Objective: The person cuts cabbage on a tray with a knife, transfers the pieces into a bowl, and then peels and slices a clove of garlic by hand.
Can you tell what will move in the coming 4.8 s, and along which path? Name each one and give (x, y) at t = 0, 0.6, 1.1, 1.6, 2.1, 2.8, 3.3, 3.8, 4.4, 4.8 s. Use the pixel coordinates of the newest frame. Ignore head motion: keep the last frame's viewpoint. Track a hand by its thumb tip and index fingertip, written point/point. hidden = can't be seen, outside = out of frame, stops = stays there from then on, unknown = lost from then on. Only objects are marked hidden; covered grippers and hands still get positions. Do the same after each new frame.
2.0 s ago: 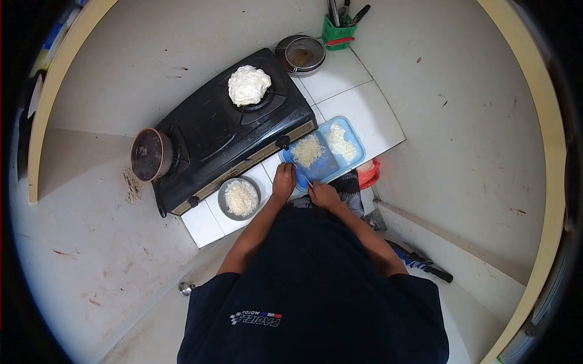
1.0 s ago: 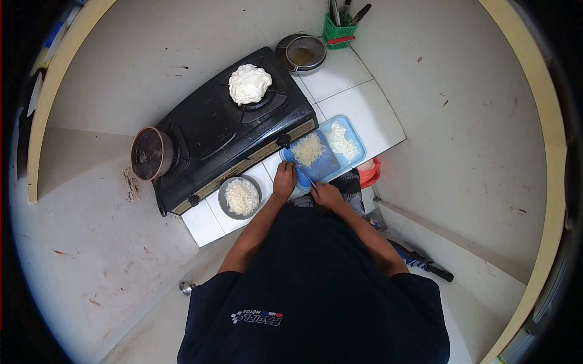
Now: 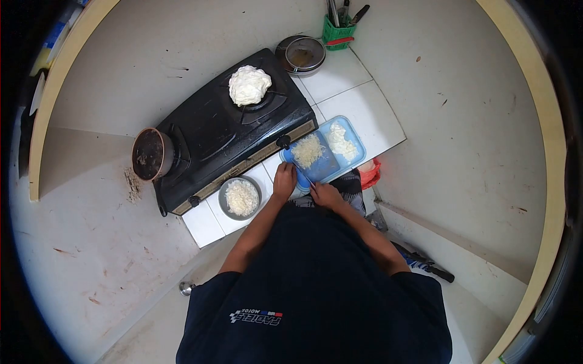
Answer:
kitchen knife with dark red handle: (309, 179) (310, 180) (311, 179) (309, 178) (318, 165) (335, 171) (321, 165) (334, 172) (363, 187) (364, 186)
left hand: (293, 169)/(293, 167) (293, 171)/(294, 169) (291, 174)/(294, 168) (284, 178)/(285, 169) (308, 180)/(313, 157) (300, 174)/(308, 152) (291, 173)/(289, 152) (302, 167)/(305, 153) (338, 151)/(346, 138) (339, 143)/(338, 134)
right hand: (310, 189)/(318, 188) (312, 190)/(320, 189) (312, 186)/(319, 185) (316, 188)/(324, 185) (328, 175)/(331, 168) (343, 182)/(347, 176) (326, 171)/(332, 168) (336, 181)/(343, 183) (363, 196)/(364, 200) (365, 196)/(366, 203)

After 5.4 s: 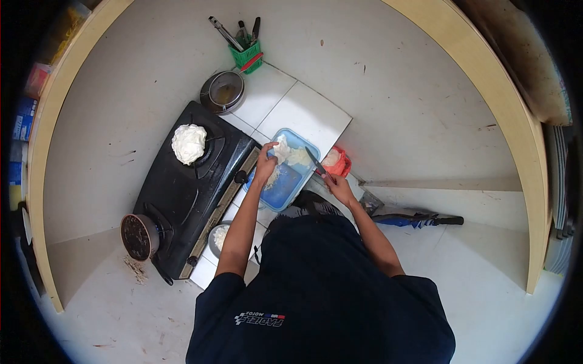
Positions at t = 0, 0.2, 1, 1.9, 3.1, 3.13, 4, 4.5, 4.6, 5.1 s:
kitchen knife with dark red handle: (318, 165) (321, 152) (279, 153) (294, 180) (295, 203) (295, 203) (296, 201) (296, 192) (297, 190) (304, 186)
pale cabbage leaf: (281, 149) (290, 154) (278, 182) (274, 197) (274, 198) (274, 198) (269, 208) (266, 211) (267, 210) (276, 196)
triangular cabbage leaf piece: hidden hidden hidden hidden hidden hidden (277, 191) (281, 184) (281, 183) (284, 178)
left hand: (276, 158)/(276, 145) (281, 159)/(284, 147) (275, 184)/(270, 174) (281, 210)/(273, 205) (276, 200)/(268, 200) (276, 200)/(268, 200) (272, 207)/(265, 203) (269, 211)/(263, 206) (270, 210)/(263, 204) (275, 199)/(262, 188)
right hand: (323, 176)/(327, 185) (319, 164)/(319, 173) (287, 178)/(285, 167) (299, 187)/(305, 187) (297, 209)/(305, 204) (297, 209)/(305, 204) (302, 207)/(310, 202) (306, 199)/(314, 194) (308, 196)/(316, 191) (311, 192)/(318, 187)

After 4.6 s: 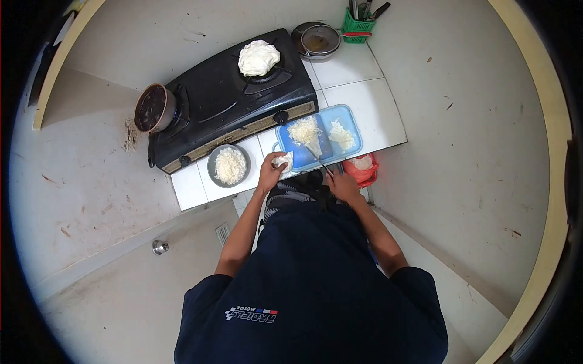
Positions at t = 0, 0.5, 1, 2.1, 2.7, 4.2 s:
kitchen knife with dark red handle: (322, 164) (332, 164) (319, 165) (303, 158) (307, 164) (368, 154)
pale cabbage leaf: (283, 161) (301, 155) (297, 155) (291, 154) (283, 154) (334, 142)
left hand: (286, 164)/(284, 154) (297, 157)/(294, 140) (295, 161)/(289, 156) (293, 156)/(289, 150) (288, 158)/(281, 149) (340, 143)/(336, 138)
right hand: (327, 176)/(336, 177) (333, 174)/(340, 175) (323, 175)/(328, 172) (308, 172)/(318, 171) (316, 176)/(322, 173) (359, 171)/(360, 168)

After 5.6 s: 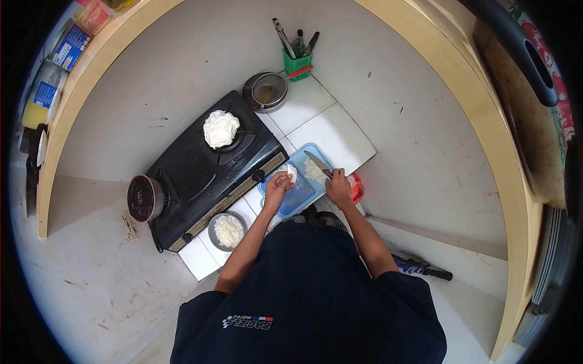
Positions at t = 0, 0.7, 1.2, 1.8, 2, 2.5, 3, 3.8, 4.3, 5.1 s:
kitchen knife with dark red handle: (322, 167) (313, 177) stops
pale cabbage leaf: (291, 173) (309, 177) (308, 176) (303, 165) (298, 173) (295, 166) (286, 170) (289, 176) (284, 188) (284, 189)
left hand: (289, 176)/(290, 175) (305, 182)/(307, 180) (306, 183)/(303, 163) (304, 173)/(303, 158) (294, 170)/(293, 163) (295, 174)/(292, 163) (282, 176)/(279, 168) (279, 186)/(280, 175) (285, 196)/(290, 181) (285, 196)/(282, 177)
right hand: (326, 180)/(334, 173) (305, 189)/(311, 174) (312, 185)/(313, 170) (310, 174)/(309, 160) (302, 180)/(301, 162) (297, 176)/(297, 160) (286, 175)/(283, 164) (298, 181)/(291, 168) (292, 194)/(281, 186) (292, 197)/(297, 179)

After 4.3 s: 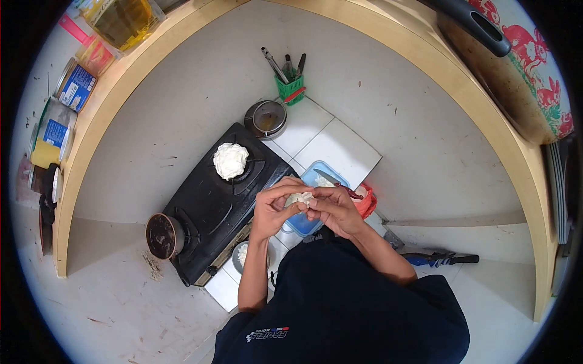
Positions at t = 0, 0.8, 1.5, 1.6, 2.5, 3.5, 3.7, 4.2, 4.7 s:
kitchen knife with dark red handle: (335, 182) (335, 182) (335, 182) (336, 184) (323, 197) (309, 220) (308, 220) (307, 219) (303, 220)
pale cabbage leaf: (304, 198) (305, 199) (300, 197) (298, 203) (300, 219) stops
left hand: (307, 206)/(310, 190) (307, 205)/(301, 187) (305, 200)/(304, 188) (304, 204)/(302, 194) (300, 223)/(300, 217) stops
right hand: (313, 203)/(302, 198) (314, 204)/(315, 187) (328, 183)/(330, 173) (339, 185)/(342, 178) (338, 212)/(339, 204) (325, 233)/(332, 228) (325, 232)/(332, 228) (320, 229)/(325, 223) (314, 229)/(318, 222)

